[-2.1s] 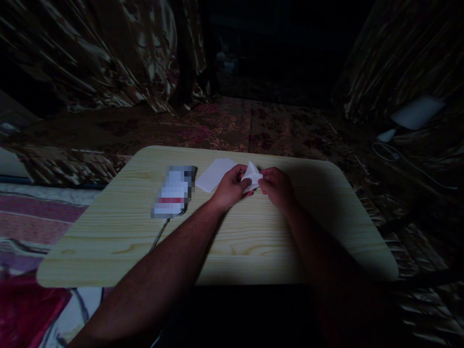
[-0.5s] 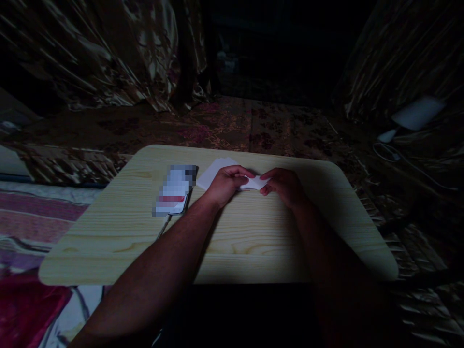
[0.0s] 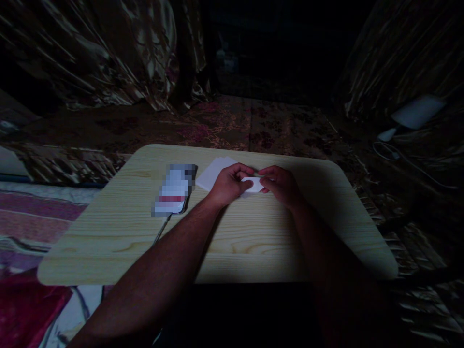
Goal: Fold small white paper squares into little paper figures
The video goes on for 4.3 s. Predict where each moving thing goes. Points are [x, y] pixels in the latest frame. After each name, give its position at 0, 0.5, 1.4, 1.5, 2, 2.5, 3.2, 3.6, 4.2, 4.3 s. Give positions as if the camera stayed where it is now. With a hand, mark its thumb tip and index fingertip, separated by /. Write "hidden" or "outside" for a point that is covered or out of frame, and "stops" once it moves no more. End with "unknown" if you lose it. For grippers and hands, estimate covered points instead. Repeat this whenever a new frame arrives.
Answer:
left hand: [256, 184]/[253, 174] [258, 188]/[255, 185] [251, 173]/[250, 174] [253, 175]/[250, 176] [255, 179]/[254, 178] [251, 176]/[251, 177] [249, 178]/[250, 180] [250, 177]/[251, 180] [254, 179]/[254, 179] [256, 179]/[253, 178]
right hand: [260, 180]/[259, 175] [260, 182]/[259, 184] [263, 176]/[264, 181] [262, 176]/[263, 183] [259, 179]/[264, 184] [259, 178]/[263, 181] [258, 180]/[262, 184] [259, 180]/[264, 186] stops

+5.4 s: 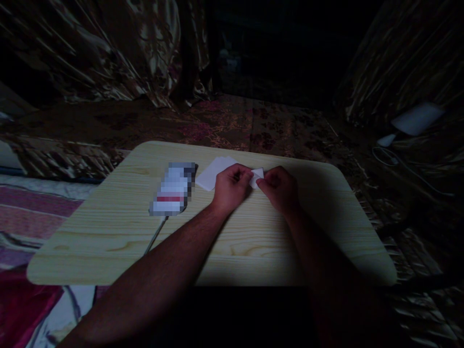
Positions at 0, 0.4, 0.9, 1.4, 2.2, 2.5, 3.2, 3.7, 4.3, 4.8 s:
left hand: [252, 173]/[252, 175] [255, 177]/[256, 177] [257, 180]/[257, 180] [258, 179]/[259, 179] [259, 176]/[256, 176] [259, 175]/[256, 177] [256, 172]/[253, 173] [258, 176]/[253, 180] [260, 176]/[255, 179] [262, 180]/[256, 181]
right hand: [259, 182]/[267, 182] [260, 181]/[260, 180] [262, 181]/[259, 182] [263, 179]/[261, 180] [261, 179]/[261, 181] [261, 179]/[262, 180] [262, 179]/[262, 177] [262, 179]/[261, 178] [262, 178]/[262, 178] [263, 177]/[265, 171]

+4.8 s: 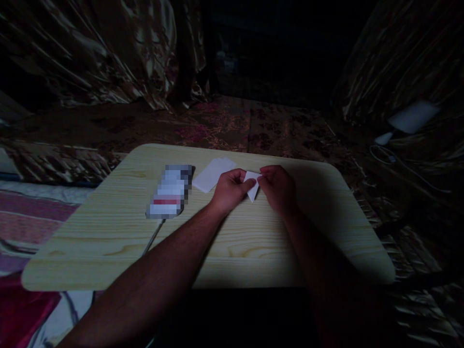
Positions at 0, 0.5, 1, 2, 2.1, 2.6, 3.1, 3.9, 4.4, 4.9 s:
right hand: [260, 178]/[261, 172] [258, 179]/[260, 177] [259, 179]/[260, 180] [260, 180]/[262, 182] [261, 180]/[261, 182] [260, 179]/[259, 181] [260, 180]/[260, 182] [263, 179]/[262, 182] [266, 176]/[265, 179] [265, 173]/[266, 178]

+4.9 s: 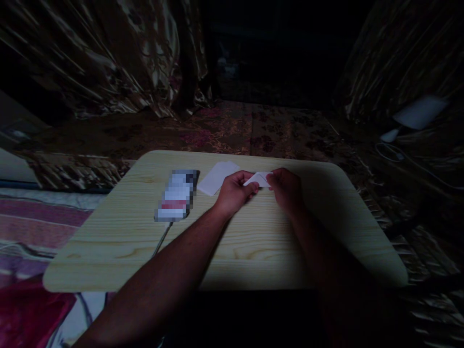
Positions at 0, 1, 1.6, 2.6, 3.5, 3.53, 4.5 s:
left hand: [261, 184]/[257, 181] [254, 182]/[250, 175] [254, 177]/[247, 175] [254, 183]/[256, 181] [249, 183]/[251, 177] [249, 183]/[252, 177] [257, 180]/[257, 185]
right hand: [268, 175]/[269, 180] [263, 179]/[268, 179] [258, 184]/[263, 189] [256, 185]/[262, 169] [263, 180]/[267, 171] [263, 180]/[267, 171] [262, 181]/[263, 171]

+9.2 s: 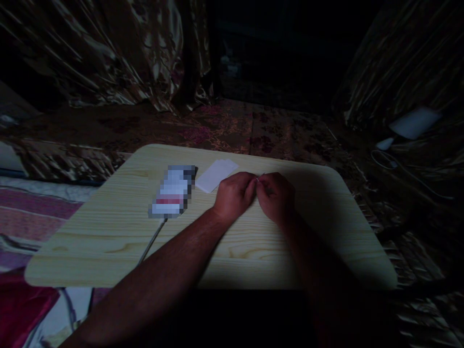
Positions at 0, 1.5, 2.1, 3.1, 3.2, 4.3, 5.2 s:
small folded white paper: [257, 178] [256, 181] [256, 182] [255, 187] [256, 188] [258, 190] [253, 181]
left hand: [256, 183]/[259, 181] [257, 177]/[252, 174] [257, 178]/[251, 174] [255, 179]/[252, 182] [258, 182]/[253, 184] [258, 187]/[252, 192] [253, 177]/[251, 181]
right hand: [261, 183]/[258, 184] [260, 180]/[264, 175] [262, 178]/[261, 179] [262, 182]/[259, 184] [261, 182]/[260, 184] [263, 183]/[262, 187] [257, 182]/[256, 185]

